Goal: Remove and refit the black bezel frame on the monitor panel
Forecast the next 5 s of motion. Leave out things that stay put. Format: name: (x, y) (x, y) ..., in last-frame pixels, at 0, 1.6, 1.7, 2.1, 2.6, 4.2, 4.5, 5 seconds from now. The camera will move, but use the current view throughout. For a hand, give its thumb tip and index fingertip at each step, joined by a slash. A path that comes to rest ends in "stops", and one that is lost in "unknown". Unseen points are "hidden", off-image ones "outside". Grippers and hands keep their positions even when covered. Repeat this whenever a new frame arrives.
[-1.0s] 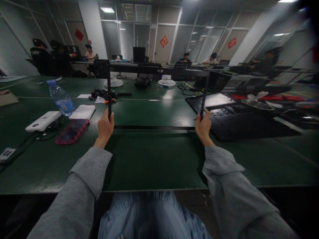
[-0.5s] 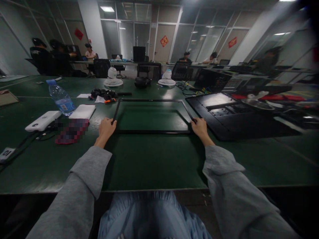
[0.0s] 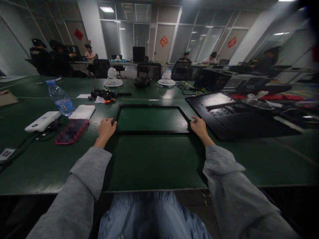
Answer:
black rectangular bezel frame: (153, 119) (152, 104) (152, 100) (149, 88) (154, 90) (155, 113) (154, 113) (152, 115)
black monitor back panel: (234, 116) (234, 116) (232, 115) (224, 113) (170, 110) (155, 114) (154, 114) (152, 115)
left hand: (116, 122)/(114, 119) (126, 122)/(124, 120) (125, 120)/(122, 119) (122, 117)/(119, 116) (123, 117)/(119, 116) (117, 119)/(114, 115) (115, 120)/(114, 117) (114, 119)/(111, 118)
right hand: (191, 122)/(191, 117) (245, 118)/(271, 110) unknown

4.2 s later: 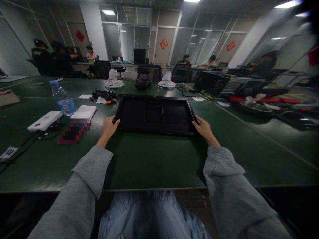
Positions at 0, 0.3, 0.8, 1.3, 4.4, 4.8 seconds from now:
black rectangular bezel frame: (156, 114) (154, 114) (152, 116) (152, 116) hidden (190, 91)
black monitor back panel: (156, 115) (154, 115) (152, 116) (152, 116) (232, 117) (232, 117)
left hand: (118, 120)/(115, 115) (116, 120)/(115, 117) (115, 120)/(112, 118) (114, 120)/(112, 119) (107, 118)/(107, 117) (108, 117)/(108, 116)

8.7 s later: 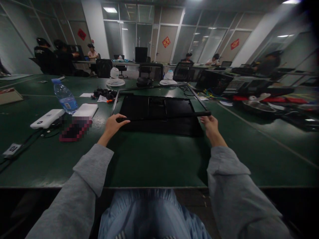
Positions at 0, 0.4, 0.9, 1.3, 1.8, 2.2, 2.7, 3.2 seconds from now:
black rectangular bezel frame: (159, 103) (157, 110) (158, 113) (158, 114) (152, 114) stops
black monitor back panel: (158, 116) (158, 116) (158, 116) (158, 114) (152, 114) stops
left hand: (129, 121)/(125, 118) (131, 125)/(129, 122) (133, 129)/(131, 127) (121, 119)/(118, 114) (114, 118)/(113, 118) (114, 118)/(113, 119) (113, 119)/(111, 118) (111, 117)/(111, 119)
right hand: (204, 113)/(200, 113) (195, 117)/(197, 111) (197, 123)/(198, 115) (197, 124)/(197, 116) (190, 122)/(190, 114) (191, 122)/(191, 114) (190, 122)/(190, 114) (188, 121)/(190, 115)

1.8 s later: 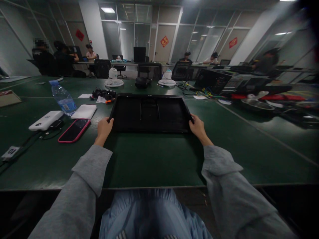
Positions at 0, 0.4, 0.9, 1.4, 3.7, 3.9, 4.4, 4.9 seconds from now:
black rectangular bezel frame: (151, 114) (151, 113) (151, 114) (150, 114) (210, 91) (189, 89) (157, 100) (152, 116)
black monitor back panel: (151, 114) (151, 114) (151, 114) (150, 115) (235, 116) stops
left hand: (113, 119)/(112, 119) (112, 119)/(112, 119) (112, 120)/(110, 119) (109, 117)/(110, 119) (110, 118)/(109, 116) (110, 118)/(108, 115) (112, 114)/(111, 112) (114, 120)/(114, 120)
right hand: (189, 121)/(189, 113) (190, 121)/(190, 113) (189, 121)/(189, 114) (187, 120)/(189, 115) (215, 112)/(232, 100) (208, 110)/(221, 97) (199, 112)/(209, 102) (188, 121)/(189, 116)

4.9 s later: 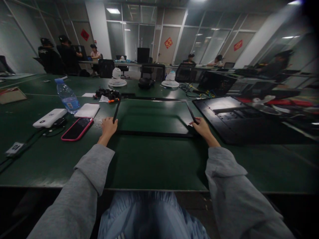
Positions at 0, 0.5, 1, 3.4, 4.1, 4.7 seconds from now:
black rectangular bezel frame: (155, 117) (154, 120) (154, 120) (162, 94) (159, 109) (159, 114)
left hand: (117, 120)/(116, 119) (118, 122)/(118, 120) (126, 122)/(124, 117) (127, 118)/(124, 115) (132, 127)/(129, 124) (129, 122)/(127, 118)

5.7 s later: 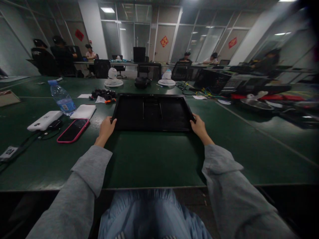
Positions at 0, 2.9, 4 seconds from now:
black rectangular bezel frame: (153, 113) (157, 97) (151, 114)
black monitor back panel: (153, 114) (235, 116) (235, 116)
left hand: (115, 119)/(113, 118) (113, 113)/(107, 108) (115, 121)/(114, 121)
right hand: (190, 119)/(191, 113) (200, 112)/(210, 100) (188, 121)/(188, 117)

